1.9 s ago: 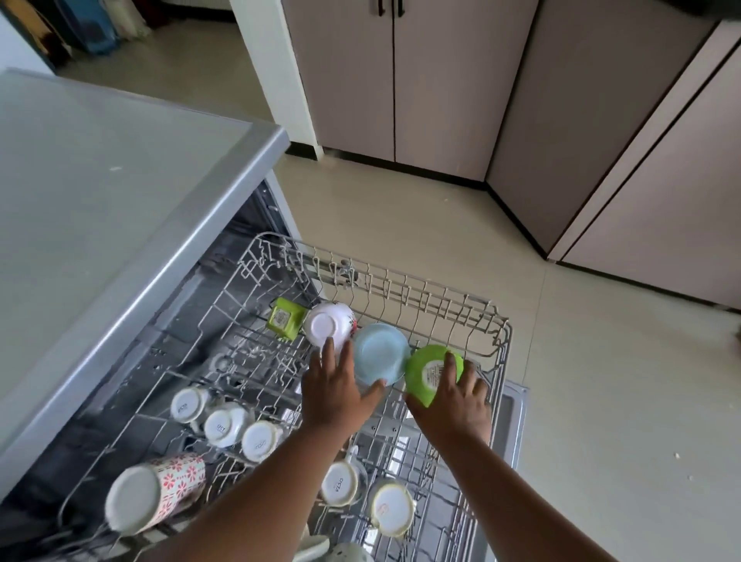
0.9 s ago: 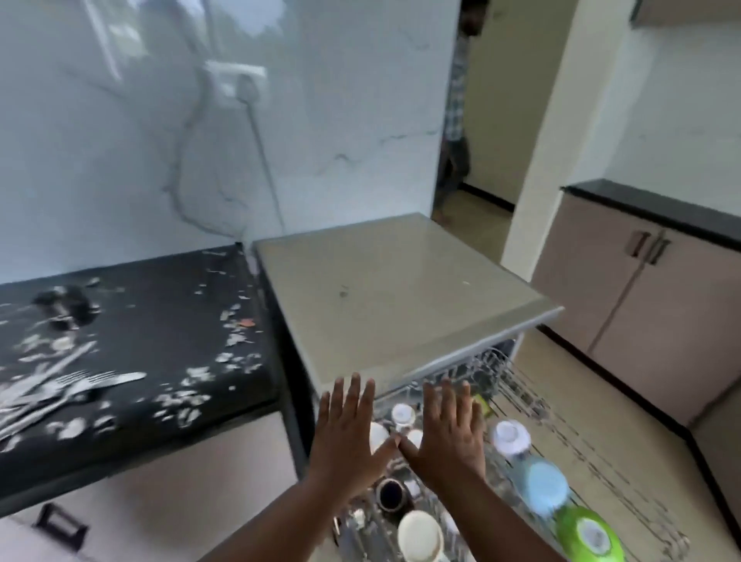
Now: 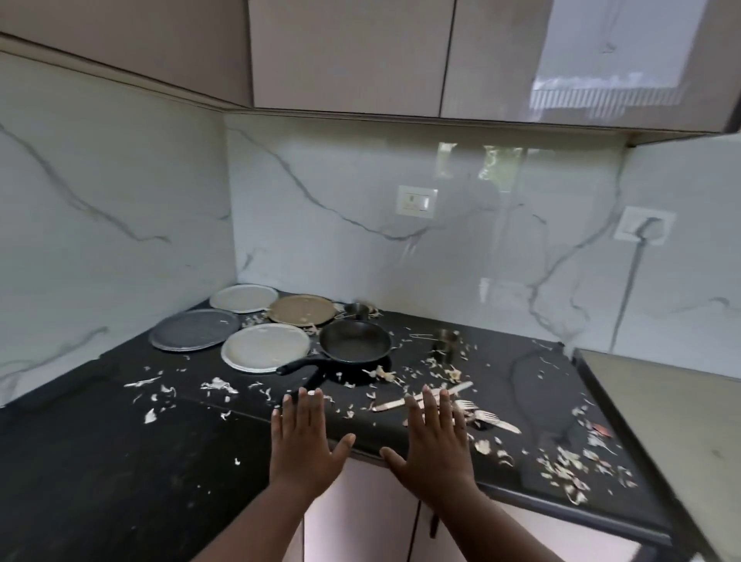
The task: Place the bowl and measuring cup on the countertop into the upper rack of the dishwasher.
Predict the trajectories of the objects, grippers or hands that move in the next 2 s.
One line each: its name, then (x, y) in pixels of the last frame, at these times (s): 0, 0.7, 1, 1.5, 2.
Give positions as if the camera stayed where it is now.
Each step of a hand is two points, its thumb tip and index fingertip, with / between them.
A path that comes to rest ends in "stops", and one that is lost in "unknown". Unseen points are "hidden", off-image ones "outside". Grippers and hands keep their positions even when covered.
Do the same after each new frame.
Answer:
steel measuring cup: (358, 309) (358, 309) (358, 309) (358, 311) (376, 286)
steel measuring cup: (446, 341) (446, 341) (446, 341) (444, 334) (444, 317)
left hand: (349, 434)/(313, 382) (378, 324)/(351, 302) (367, 312)/(344, 298) (356, 318)/(346, 318) (373, 297)/(362, 289)
right hand: (381, 459)/(413, 421) (420, 336)/(431, 342) (414, 329)/(412, 343) (413, 335)/(408, 337) (434, 323)/(424, 324)

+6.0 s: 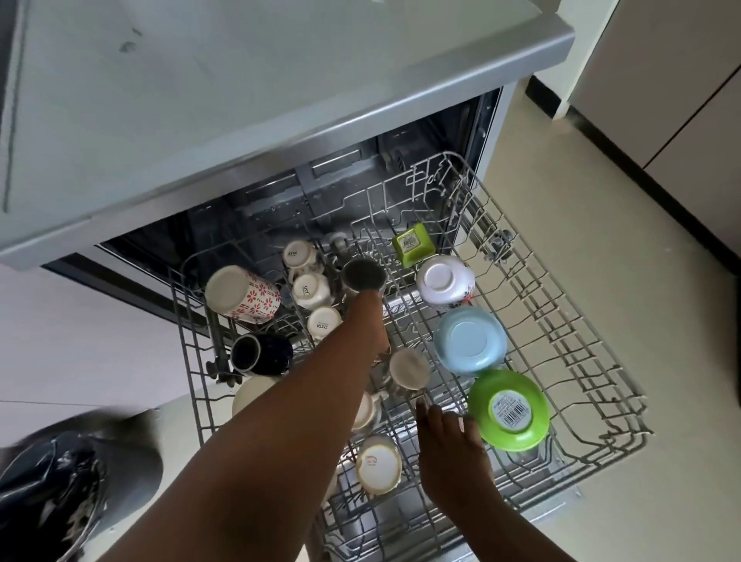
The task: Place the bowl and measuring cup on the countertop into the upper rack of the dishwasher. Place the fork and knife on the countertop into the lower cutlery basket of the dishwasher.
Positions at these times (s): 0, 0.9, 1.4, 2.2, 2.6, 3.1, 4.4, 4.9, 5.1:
steel measuring cup: (364, 276) (294, 184) (294, 184) (294, 184) (294, 184) (294, 184) hidden hidden hidden
steel measuring cup: (409, 370) (317, 244) stops
upper dishwasher wire rack: (399, 365) (399, 365) (379, 321) (350, 258) (343, 236) (315, 196) (302, 229) stops
left hand: (387, 289)/(390, 298) outside/(426, 501) (385, 480)/(409, 445) (331, 425)/(322, 372) (323, 393)/(314, 336) (307, 318)/(288, 271) (223, 522)/(176, 463) outside unknown
right hand: (435, 457)/(437, 420) (551, 454)/(625, 462) (518, 405)/(520, 392) (403, 371)/(415, 323) (412, 356)/(403, 290) (372, 298)/(371, 232) (305, 491)/(318, 407) outside outside

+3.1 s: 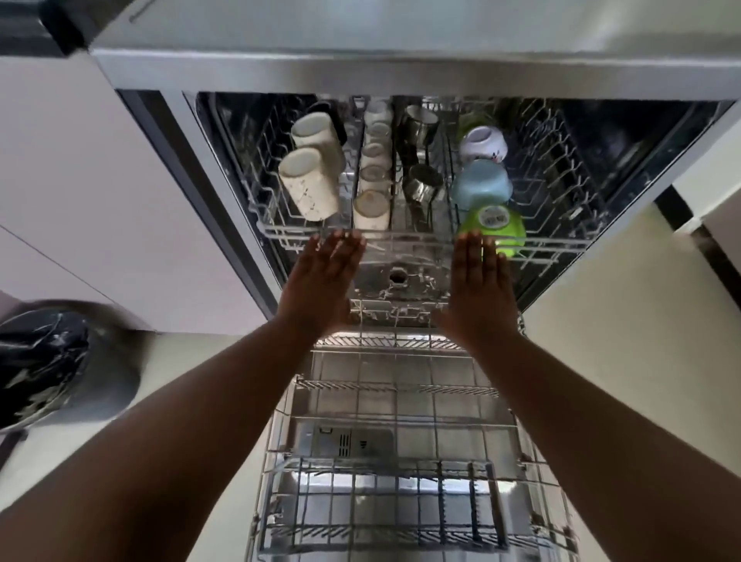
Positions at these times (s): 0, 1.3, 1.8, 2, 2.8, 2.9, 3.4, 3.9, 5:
upper dishwasher wire rack: (423, 174) (392, 200) stops
left hand: (353, 300)/(359, 239) (160, 477)/(149, 379) outside unknown
right hand: (432, 310)/(467, 236) (270, 491)/(330, 396) outside unknown

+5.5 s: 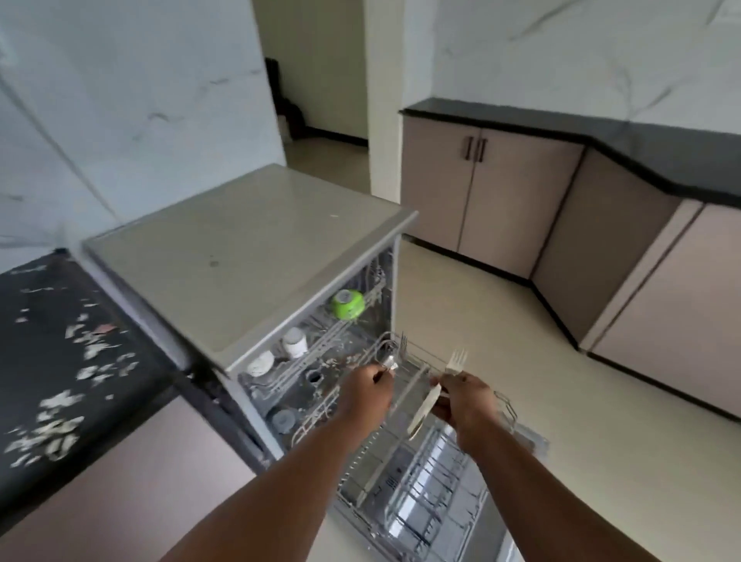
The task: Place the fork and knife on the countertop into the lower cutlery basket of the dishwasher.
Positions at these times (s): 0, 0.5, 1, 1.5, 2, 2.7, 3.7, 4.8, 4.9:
steel fork: (395, 357) (422, 450) (431, 436) (440, 442) (439, 440) (435, 442) (434, 440) (432, 446) (432, 446)
steel fork: (441, 385) (467, 484) (453, 465) (448, 450) (446, 448) (444, 449) stops
left hand: (390, 373)/(389, 395) (415, 460)/(412, 478) (431, 448)/(427, 451) (436, 450)/(435, 454) (429, 446)/(428, 449) (433, 450)/(425, 447) (435, 450)/(426, 449) (404, 480)/(393, 465) (394, 494)/(379, 471)
right hand: (438, 383)/(434, 384) (457, 489)/(457, 487) (445, 476)/(440, 481) (442, 462)/(438, 466) (441, 461)/(437, 466) (436, 455)/(435, 466) (439, 451)/(441, 454) (431, 478)/(434, 477) (423, 496)/(427, 483)

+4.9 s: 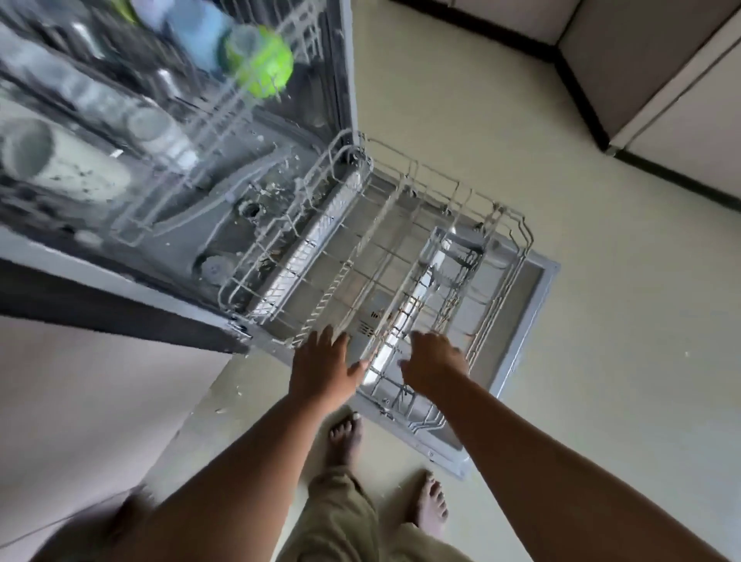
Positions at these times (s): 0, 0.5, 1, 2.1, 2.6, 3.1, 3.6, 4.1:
left hand: (364, 357)/(343, 329) (16, 480)/outside unknown
right hand: (405, 356)/(411, 339) (92, 447)/(18, 339) unknown

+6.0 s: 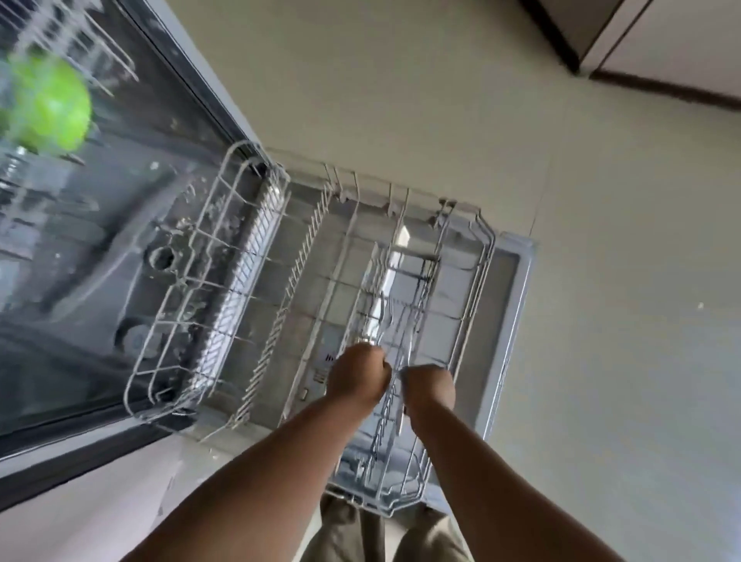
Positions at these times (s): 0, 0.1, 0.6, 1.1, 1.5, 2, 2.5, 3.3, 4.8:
steel table knife: (377, 336) (383, 334) (378, 334) (371, 344) (364, 353) (355, 366) hidden hidden hidden
red-stained table knife: (404, 394) (394, 403) (390, 383) (390, 381) (391, 376) (372, 378) hidden hidden hidden
left hand: (384, 361)/(379, 371) (385, 354)/(381, 366) (381, 354)/(379, 360) (377, 353)/(376, 359) (381, 352)/(378, 361) (345, 390)/(343, 388) unknown
right hand: (410, 375)/(402, 374) (402, 369)/(391, 374) (396, 361)/(390, 364) (397, 353)/(392, 358) (401, 350)/(396, 355) (393, 372)/(383, 367) outside unknown

